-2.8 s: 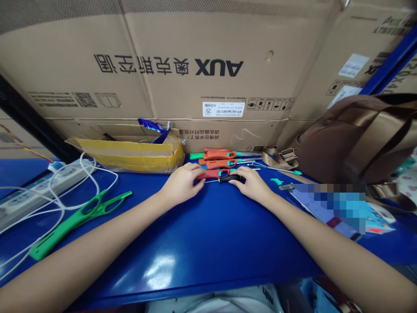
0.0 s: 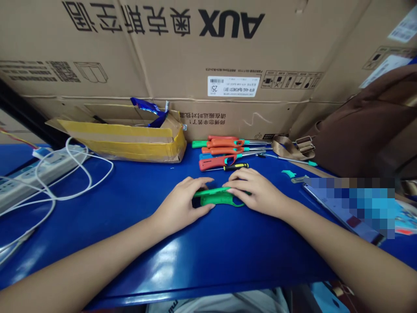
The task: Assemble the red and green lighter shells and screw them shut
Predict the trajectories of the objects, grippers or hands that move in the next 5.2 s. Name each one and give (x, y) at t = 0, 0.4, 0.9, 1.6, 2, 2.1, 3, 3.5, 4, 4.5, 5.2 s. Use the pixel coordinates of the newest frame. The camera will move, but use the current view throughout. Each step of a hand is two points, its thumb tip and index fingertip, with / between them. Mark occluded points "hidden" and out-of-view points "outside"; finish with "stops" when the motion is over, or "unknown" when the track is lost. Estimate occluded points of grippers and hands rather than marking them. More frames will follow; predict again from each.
green lighter shell half: (216, 191) (227, 203) (226, 210) (217, 204) stops
green lighter shell half: (217, 200) (218, 190) (224, 189) (210, 180) stops
metal nozzle tube with wires and teal tip: (293, 160) (293, 160) (293, 160) (283, 153) (253, 167) (246, 182) (245, 194) (247, 198) (247, 197) (246, 195) (240, 198)
left hand: (212, 205)/(215, 182) (208, 197)/(210, 183) (214, 207)/(223, 196) (197, 198)/(213, 193) (211, 206)/(219, 195) (215, 213)/(221, 199) (215, 210)/(212, 200) (215, 210)/(214, 194) (215, 210)/(215, 193) (214, 208)/(214, 195) (210, 199)/(213, 199)
right hand: (229, 191)/(224, 191) (244, 186)/(249, 196) (263, 160)/(264, 160) (285, 155)/(282, 153) (253, 172)/(255, 172) (248, 187)/(250, 187) (248, 196)/(249, 198) (245, 205)/(248, 202) (247, 201)/(248, 203) (242, 203)/(238, 196) (236, 203)/(235, 204)

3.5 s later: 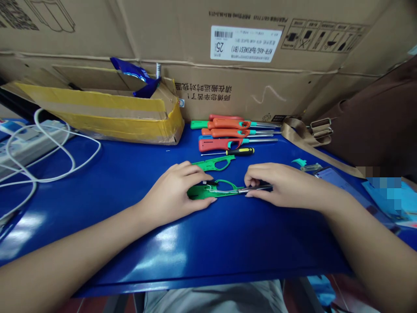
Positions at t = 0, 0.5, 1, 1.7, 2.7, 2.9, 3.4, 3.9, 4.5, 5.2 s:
green lighter shell half: (212, 191) (213, 189) (213, 189) (214, 190) (213, 194) (214, 196) (221, 200) (217, 197) stops
metal nozzle tube with wires and teal tip: (253, 188) (253, 187) (253, 185) (246, 187) (245, 187) (245, 189) (250, 193) (252, 196) (239, 198) (241, 198)
left hand: (214, 198)/(214, 181) (214, 198)/(216, 180) (213, 196)/(214, 182) (210, 187)/(212, 186) (207, 192)/(212, 191) (210, 194)/(216, 192) (217, 199)/(220, 195) (218, 202)/(221, 189) (216, 203)/(220, 185) (217, 204)/(220, 186)
right hand: (248, 194)/(252, 191) (251, 190)/(251, 192) (245, 192)/(240, 184) (238, 191)/(237, 192) (234, 185)/(229, 184) (229, 190)/(224, 188) (226, 192)/(219, 193) (231, 192)/(217, 194) (239, 192)/(219, 193) (236, 189)/(222, 190)

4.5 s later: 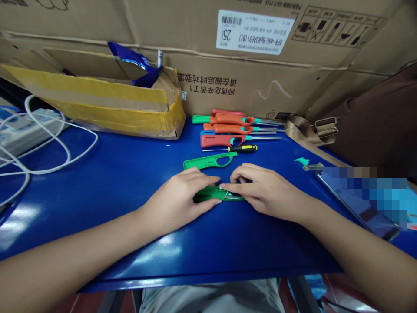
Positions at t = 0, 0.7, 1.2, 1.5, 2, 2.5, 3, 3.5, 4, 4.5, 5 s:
metal nozzle tube with wires and teal tip: (244, 197) (246, 196) (246, 195) (246, 195) (255, 193) (269, 191) (257, 193) (255, 193) (253, 193) (248, 192) (251, 194)
teal plastic trigger: (302, 161) (302, 161) (302, 161) (302, 161) (302, 161) (298, 160) (237, 182) (229, 188) (224, 181) (224, 181) (226, 185)
left hand: (218, 200)/(222, 182) (218, 201)/(222, 183) (219, 201)/(223, 190) (219, 202)/(225, 191) (218, 201)/(223, 189) (214, 197)/(222, 180) (223, 198)/(225, 186) (221, 197)/(223, 192) (215, 186)/(215, 190) (216, 187)/(215, 190) (218, 191)/(217, 194)
right hand: (241, 189)/(221, 190) (239, 187)/(224, 187) (233, 192)/(224, 188) (234, 190)/(223, 185) (233, 186)/(223, 181) (301, 165)/(294, 159) (237, 181)/(239, 175) (231, 184)/(231, 180) (242, 191)/(236, 192) (242, 192)/(239, 194) (239, 197)/(239, 193)

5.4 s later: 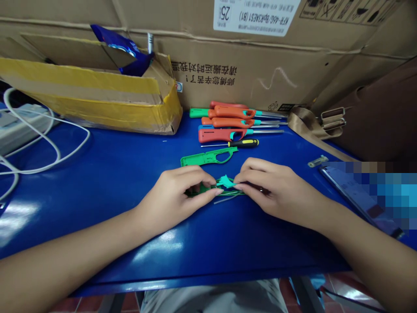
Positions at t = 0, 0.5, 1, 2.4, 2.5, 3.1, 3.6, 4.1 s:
green lighter shell half: (219, 191) (216, 193) (215, 194) (213, 197) stops
teal plastic trigger: (225, 182) (228, 187) (225, 188) (223, 191) stops
left hand: (218, 192)/(217, 188) (210, 189)/(213, 188) (211, 188)/(214, 187) (208, 189)/(217, 189) (208, 189)/(217, 189) (208, 190)/(217, 189) (210, 190)/(216, 190) (212, 192)/(216, 189)
right hand: (240, 186)/(234, 189) (241, 189)/(240, 193) (238, 189)/(240, 196) (240, 190)/(240, 200) (240, 189)/(239, 199) stops

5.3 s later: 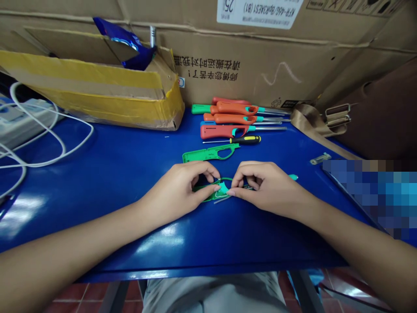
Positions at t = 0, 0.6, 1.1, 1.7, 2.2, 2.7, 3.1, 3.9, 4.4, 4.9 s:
green lighter shell half: (216, 195) (216, 195) (220, 193) (217, 185) (211, 186) (213, 184) (219, 184) (222, 186) stops
metal nozzle tube with wires and teal tip: (255, 183) (260, 182) (259, 186) (254, 186) (252, 186) (256, 184) (275, 184) (262, 184) stops
teal plastic trigger: (223, 189) (225, 189) (227, 189) (226, 184) (228, 182) stops
small clear gas tank: (321, 159) (321, 159) (321, 159) (321, 159) (321, 159) (321, 159) (299, 159) (253, 158) (239, 159) (226, 180)
left hand: (219, 187)/(219, 182) (216, 205)/(227, 186) (211, 200)/(229, 191) (209, 198)/(223, 194) (208, 179)/(217, 168) (199, 162)/(200, 155) (210, 196)/(215, 181) (210, 195)/(219, 181) (214, 179)/(219, 163) (227, 185)/(229, 187)
right hand: (229, 191)/(234, 193) (236, 180)/(236, 185) (236, 195)/(235, 196) (243, 188)/(243, 191) (241, 187)/(240, 189) (241, 181)/(241, 180) (313, 162)/(303, 152) (259, 162)/(245, 155) (250, 164)/(249, 162) (236, 187)/(228, 173)

